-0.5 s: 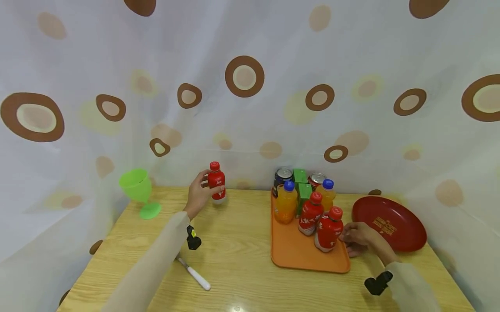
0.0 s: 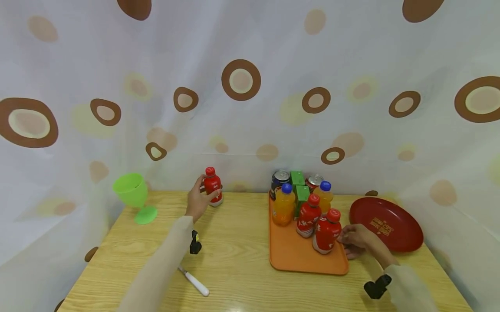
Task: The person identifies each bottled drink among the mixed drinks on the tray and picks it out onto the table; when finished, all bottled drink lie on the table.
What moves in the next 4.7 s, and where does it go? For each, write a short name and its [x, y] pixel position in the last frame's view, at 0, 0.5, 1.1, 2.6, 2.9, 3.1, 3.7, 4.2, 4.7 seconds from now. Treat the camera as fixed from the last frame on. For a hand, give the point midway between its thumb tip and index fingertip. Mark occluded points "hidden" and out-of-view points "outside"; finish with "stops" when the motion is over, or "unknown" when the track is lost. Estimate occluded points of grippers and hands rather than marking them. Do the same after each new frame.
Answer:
left hand: [219, 181] [219, 182] [211, 189] [271, 201] [278, 199] [283, 199] [289, 198] [289, 202] [284, 201]

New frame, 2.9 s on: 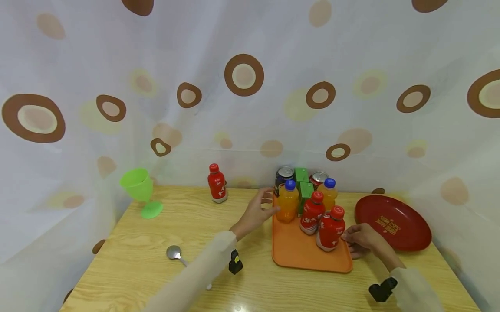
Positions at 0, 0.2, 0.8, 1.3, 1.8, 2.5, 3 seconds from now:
orange drink bottle with blue cap: [287, 202] [288, 202] [288, 202] [287, 205] [281, 206] [253, 188] [249, 185]
left hand: [282, 196] [286, 196] [292, 195] [292, 200] [287, 198] [260, 182] [255, 180]

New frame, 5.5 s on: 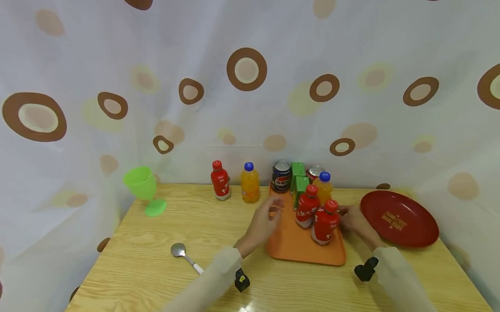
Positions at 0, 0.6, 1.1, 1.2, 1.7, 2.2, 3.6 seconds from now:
red drink bottle: [307, 207] [307, 207] [309, 210] [309, 210] [308, 214] [306, 214] [249, 195]
left hand: [288, 204] [301, 204] [308, 203] [310, 202] [312, 204] [314, 208] [255, 187]

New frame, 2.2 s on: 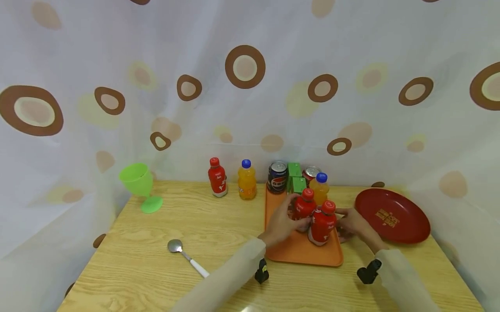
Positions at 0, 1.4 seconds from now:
red drink bottle: [303, 210] [248, 191]
left hand: [310, 205] [253, 184]

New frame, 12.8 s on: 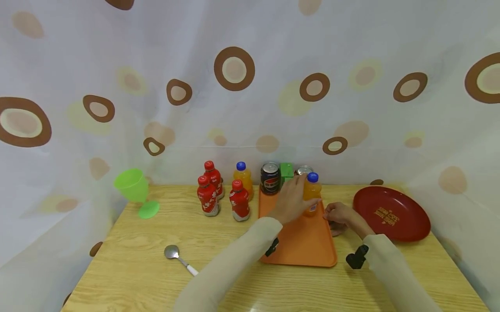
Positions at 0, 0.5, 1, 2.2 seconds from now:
orange drink bottle with blue cap: [312, 194] [315, 202] [306, 222] hidden
left hand: [317, 185] [320, 194] [312, 210] unknown

